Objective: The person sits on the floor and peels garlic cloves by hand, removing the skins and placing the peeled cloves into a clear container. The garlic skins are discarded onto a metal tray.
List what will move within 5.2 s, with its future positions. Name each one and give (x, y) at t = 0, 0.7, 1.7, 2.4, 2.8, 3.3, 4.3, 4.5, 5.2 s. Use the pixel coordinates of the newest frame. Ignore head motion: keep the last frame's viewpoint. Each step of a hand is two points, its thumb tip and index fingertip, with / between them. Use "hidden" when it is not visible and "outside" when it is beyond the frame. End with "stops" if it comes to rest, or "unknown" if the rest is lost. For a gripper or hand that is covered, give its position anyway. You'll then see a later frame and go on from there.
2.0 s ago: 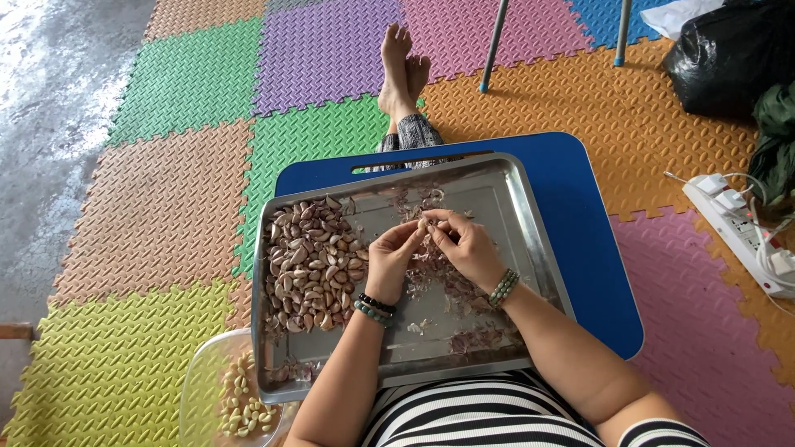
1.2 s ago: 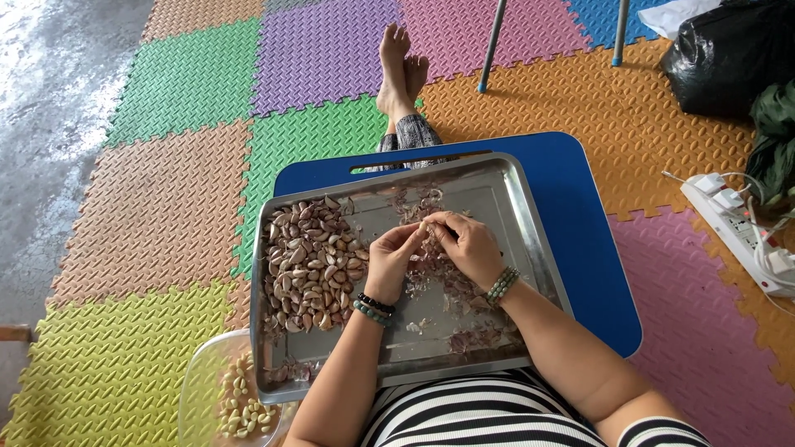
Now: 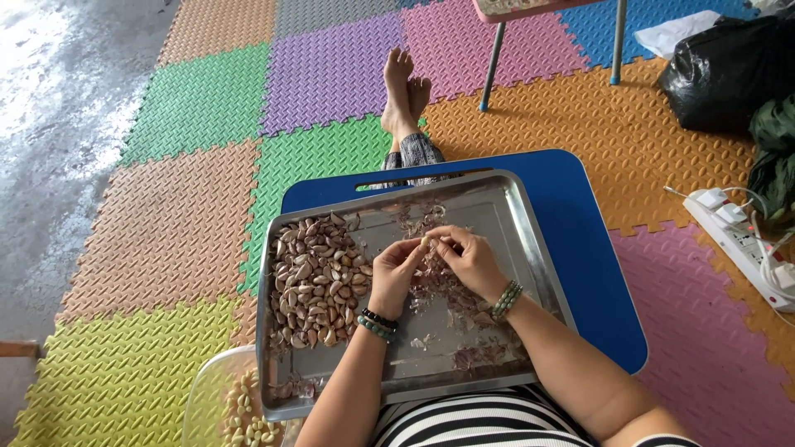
small black-handled knife: (455, 247) hidden (500, 261) hidden hidden hidden hidden hidden hidden
left hand: (425, 245)/(423, 242) (430, 243)/(426, 242) (432, 259)/(429, 261) (426, 246)/(425, 245) (426, 247)/(424, 248) (423, 243)/(421, 237) stops

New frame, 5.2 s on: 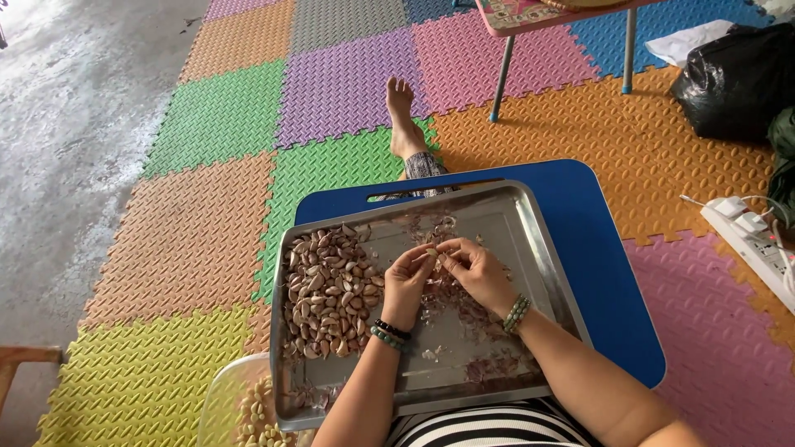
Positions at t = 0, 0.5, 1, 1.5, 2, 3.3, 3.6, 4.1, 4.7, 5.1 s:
left hand: (433, 258)/(431, 248) (431, 258)/(429, 248) (432, 257)/(429, 250) (432, 258)/(429, 251) (429, 254)/(429, 246) (265, 300)/(249, 280) (238, 368)/(200, 368) (369, 243)/(366, 239) (369, 268)/(371, 269) (362, 266)/(362, 260)
right hand: (440, 257)/(437, 251) (438, 257)/(435, 250) (444, 253)/(440, 249) (446, 255)/(439, 251) (455, 244)/(449, 240) (447, 252)/(439, 245) (445, 251)/(437, 245) (447, 248)/(442, 245) stops

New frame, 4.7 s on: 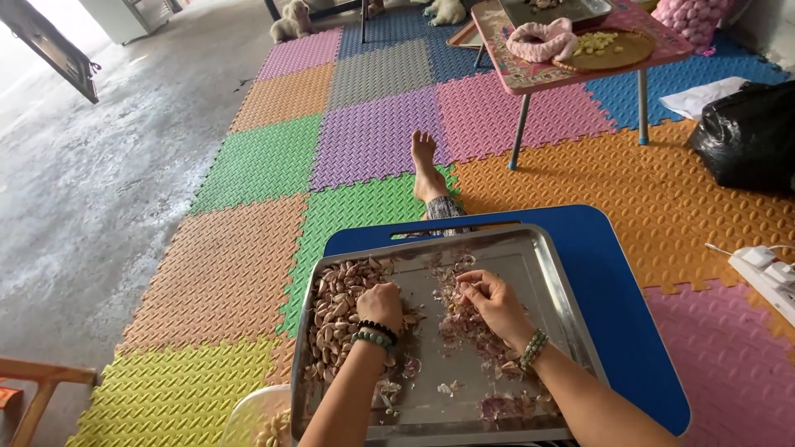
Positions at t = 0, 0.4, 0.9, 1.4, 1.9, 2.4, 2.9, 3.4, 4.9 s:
garlic clove: hidden hidden (456, 295) (456, 298) (457, 294) (459, 291) (452, 287) (438, 291) (447, 293)
left hand: (388, 305)/(391, 306) (382, 302)/(383, 297) (462, 304)/(457, 295) (457, 314)/(455, 302) (437, 302)/(444, 299) (442, 297)/(439, 287) (447, 297)/(450, 286) (433, 289)/(438, 290) (449, 301)/(450, 294)
right hand: (463, 287)/(458, 282) (464, 286)/(460, 282) (452, 294)/(456, 299) (454, 293)/(460, 309) (458, 289)/(458, 306) (461, 285)/(456, 297) (459, 291)/(455, 284) (454, 295)/(448, 282) (456, 298)/(448, 292)

